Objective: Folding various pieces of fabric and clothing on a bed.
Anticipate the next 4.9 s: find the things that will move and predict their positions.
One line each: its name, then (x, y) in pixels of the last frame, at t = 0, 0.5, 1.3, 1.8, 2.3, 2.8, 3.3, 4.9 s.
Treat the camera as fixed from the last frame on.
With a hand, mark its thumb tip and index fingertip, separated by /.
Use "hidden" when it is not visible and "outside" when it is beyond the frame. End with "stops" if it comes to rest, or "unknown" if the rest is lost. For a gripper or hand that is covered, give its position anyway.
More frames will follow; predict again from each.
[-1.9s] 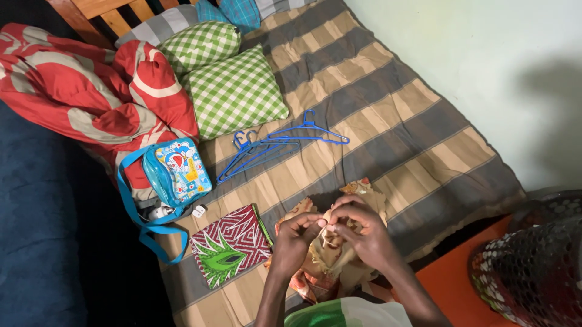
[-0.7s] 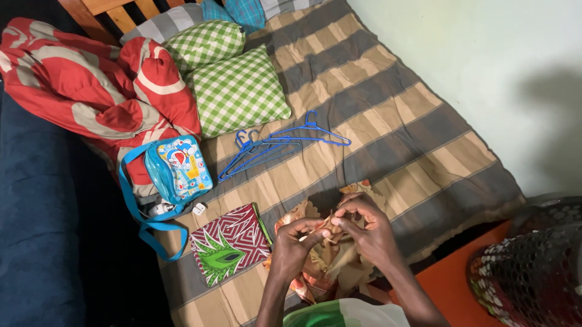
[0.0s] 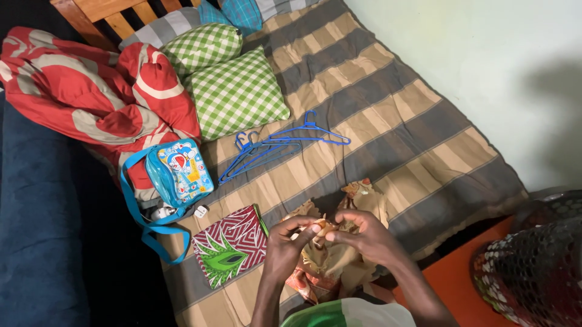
orange and cream floral satin cloth: (333, 257) (324, 256) (303, 244) (293, 250) (289, 256) (261, 263) (257, 224) (251, 217)
left hand: (318, 229)/(317, 222) (303, 215)/(303, 212) (205, 210)/(198, 204) (188, 227)/(181, 220) (193, 250)/(185, 241) (94, 270)/(90, 273) (55, 181)/(57, 176) unknown
right hand: (329, 237)/(329, 227) (315, 236)/(314, 221) (342, 246)/(349, 244) (336, 274)/(339, 269) (342, 275)/(329, 258) (345, 239)/(340, 234) (402, 199)/(402, 191) (461, 204)/(462, 184)

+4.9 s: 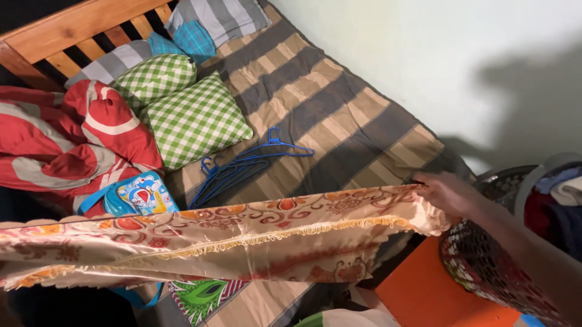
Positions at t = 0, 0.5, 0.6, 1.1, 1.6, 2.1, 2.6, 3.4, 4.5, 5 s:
orange and cream floral satin cloth: (227, 241) (243, 203) (242, 209) (263, 214) (298, 217) (309, 221) (311, 229) (305, 226) (299, 221) (297, 221)
right hand: (419, 195)/(417, 177) (438, 153)/(436, 145) (441, 158)/(452, 156) (429, 188)/(419, 172) (357, 214)/(341, 204) (351, 239)/(348, 233) (362, 249)/(344, 237) (364, 245)/(365, 237) (361, 241)/(361, 233) (356, 241)/(359, 232)

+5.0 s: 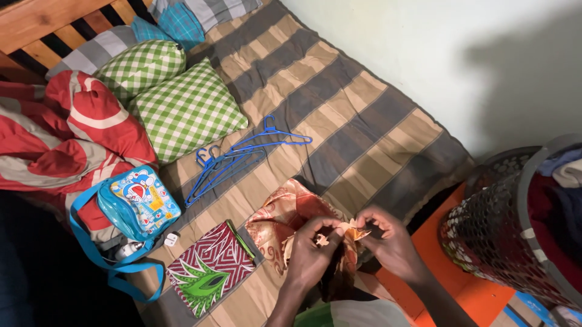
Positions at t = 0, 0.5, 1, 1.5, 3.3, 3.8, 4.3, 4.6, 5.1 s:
orange and cream floral satin cloth: (296, 221) (295, 223) (295, 222) (291, 223) (284, 179) (291, 159) (280, 78) (306, 105) (315, 200)
left hand: (342, 230)/(340, 225) (348, 233)/(346, 229) (359, 245)/(358, 235) (340, 238)/(344, 226) (76, 203)/(62, 182) (122, 138)/(119, 143) (14, 109)/(27, 108) (112, 179)/(122, 176) (222, 295)/(224, 289)
right hand: (357, 238)/(360, 229) (347, 241)/(345, 221) (353, 245)/(343, 233) (343, 237)/(343, 226) unknown

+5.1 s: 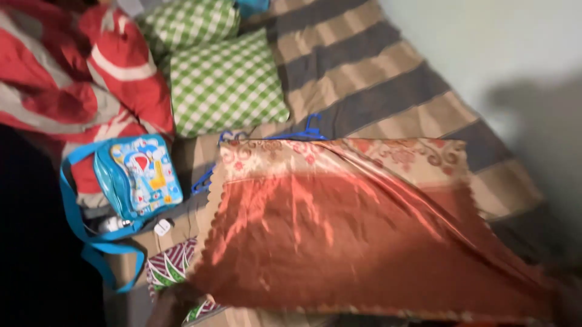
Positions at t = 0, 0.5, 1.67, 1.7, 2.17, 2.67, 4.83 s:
orange and cream floral satin cloth: (341, 227) (352, 241) (316, 210) (318, 209) (312, 218) (314, 237) (321, 241)
left hand: (196, 306)/(201, 300) (225, 324)/(225, 318) (210, 164)/(208, 163) (211, 163)/(208, 163) (217, 191)/(208, 185) outside (219, 189)/(211, 190)
right hand: (537, 303)/(542, 297) (398, 292)/(396, 273) (345, 156)/(347, 153) (345, 156)/(347, 153) (327, 201)/(330, 192) (275, 326)/(275, 304) unknown

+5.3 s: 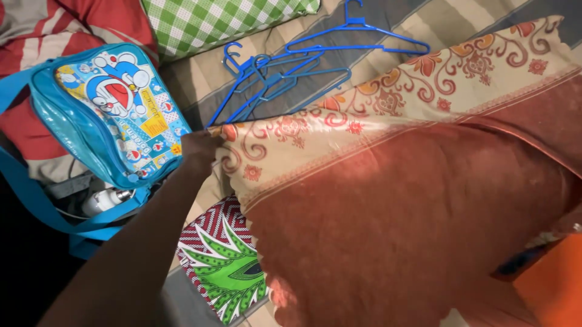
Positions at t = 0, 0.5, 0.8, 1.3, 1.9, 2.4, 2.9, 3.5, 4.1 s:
orange and cream floral satin cloth: (409, 186) (388, 194) (394, 197) (390, 182) (402, 167) (409, 162) (422, 151) (446, 133) (444, 128)
left hand: (222, 134)/(219, 139) (198, 166)/(198, 164) (192, 171)/(194, 167) (305, 148)/(309, 141) (367, 97)/(364, 94) (358, 90)/(355, 86) (409, 76)/(410, 55) (477, 38)/(478, 28) (487, 27)/(475, 20)

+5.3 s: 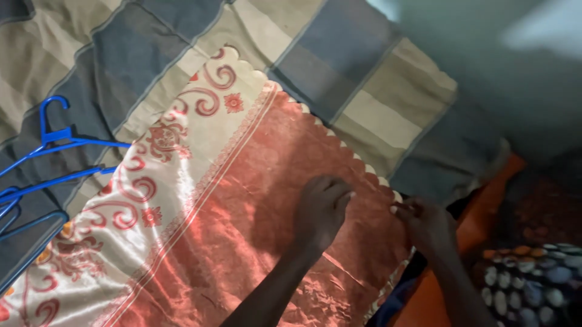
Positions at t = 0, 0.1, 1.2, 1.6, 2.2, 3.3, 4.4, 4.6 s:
orange and cream floral satin cloth: (218, 223) (224, 222) (249, 219) (253, 210) (234, 212) (220, 184) (232, 187) (243, 182)
left hand: (352, 194)/(349, 189) (360, 188)/(359, 181) (374, 187)/(381, 168) (384, 234)/(379, 206) (193, 98)/(164, 78) (126, 21)/(120, 21) (392, 172)/(392, 164) (419, 160)/(420, 152)
right hand: (393, 209)/(406, 209) (392, 208)/(405, 213) (419, 233)/(426, 241) (419, 255)/(431, 242) (357, 149)/(358, 143) (258, 40)/(262, 32) (432, 190)/(434, 195) (449, 176)/(449, 176)

